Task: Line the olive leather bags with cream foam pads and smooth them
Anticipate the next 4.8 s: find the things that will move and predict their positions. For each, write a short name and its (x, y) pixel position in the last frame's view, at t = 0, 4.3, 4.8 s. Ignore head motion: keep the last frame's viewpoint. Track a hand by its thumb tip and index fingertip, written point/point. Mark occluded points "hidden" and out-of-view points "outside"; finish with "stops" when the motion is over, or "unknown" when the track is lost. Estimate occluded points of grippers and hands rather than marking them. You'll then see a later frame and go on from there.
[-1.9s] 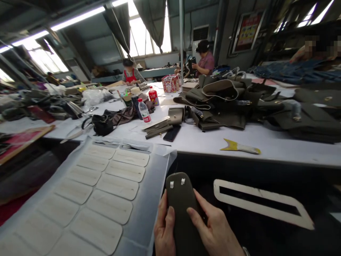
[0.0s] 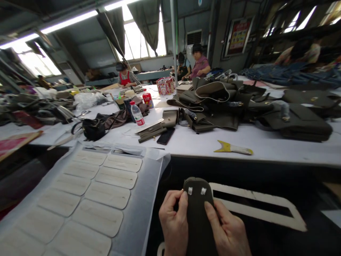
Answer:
left hand: (186, 193)/(189, 200) (269, 232)/(265, 222) unknown

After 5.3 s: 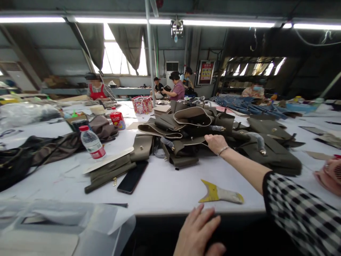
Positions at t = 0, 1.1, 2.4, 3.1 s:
left hand: outside/(223, 225) outside/(235, 240) unknown

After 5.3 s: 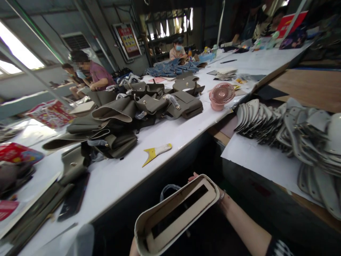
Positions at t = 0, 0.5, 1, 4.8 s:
olive leather bag body with wrapped handle: hidden (189, 207) (179, 211) (180, 212)

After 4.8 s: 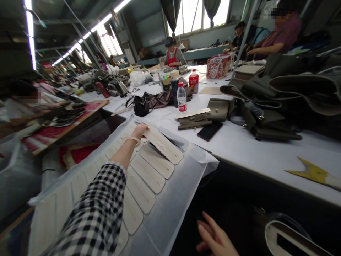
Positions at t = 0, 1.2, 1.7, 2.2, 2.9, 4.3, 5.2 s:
olive leather bag body with wrapped handle: (290, 238) (290, 238) (290, 238) (290, 238) outside outside outside
cream oblong pad with olive divider: (163, 144) (164, 128) (329, 164) outside hidden outside outside
left hand: (150, 126)/(149, 127) (147, 112)/(146, 109) unknown
right hand: (200, 225)/(200, 214) (188, 207)/(188, 193) unknown

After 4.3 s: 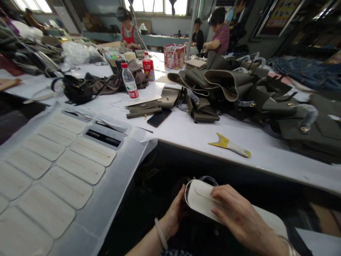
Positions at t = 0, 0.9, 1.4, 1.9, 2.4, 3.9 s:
olive leather bag body with wrapped handle: (208, 220) (200, 210) (209, 207) (213, 206) (214, 206) (206, 197)
cream oblong pad with olive divider: (234, 212) (235, 213) (236, 215) (237, 217) (238, 218) (231, 211)
left hand: (183, 187)/(195, 189) (183, 186)/(196, 191) (182, 185)/(196, 190) (183, 184)/(196, 190) (184, 186)/(197, 193) (182, 178)/(186, 178)
right hand: (217, 206)/(210, 201) (208, 208)/(197, 195) (203, 207)/(191, 198) (202, 209)/(191, 201) (203, 211)/(190, 197) (209, 212)/(187, 190)

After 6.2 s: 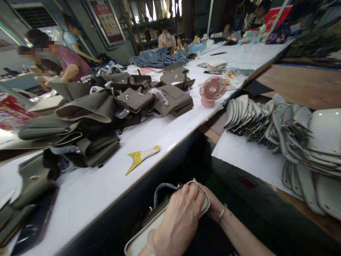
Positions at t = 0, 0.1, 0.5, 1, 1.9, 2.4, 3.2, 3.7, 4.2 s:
olive leather bag body with wrapped handle: hidden (160, 216) (173, 223) (174, 220) (171, 219) (173, 220) (170, 221) (166, 216) (165, 217)
cream oblong pad with olive divider: (169, 223) (170, 223) (176, 227) (175, 224) (174, 225) (176, 224) (174, 226) (170, 227) (171, 225)
left hand: (194, 205)/(202, 198) (195, 201)/(202, 198) (191, 187)/(195, 182) (195, 186)/(198, 184) (194, 186)/(198, 185) (195, 187)/(198, 187) (189, 192)/(196, 184) (175, 203)/(180, 195) (177, 206)/(184, 191)

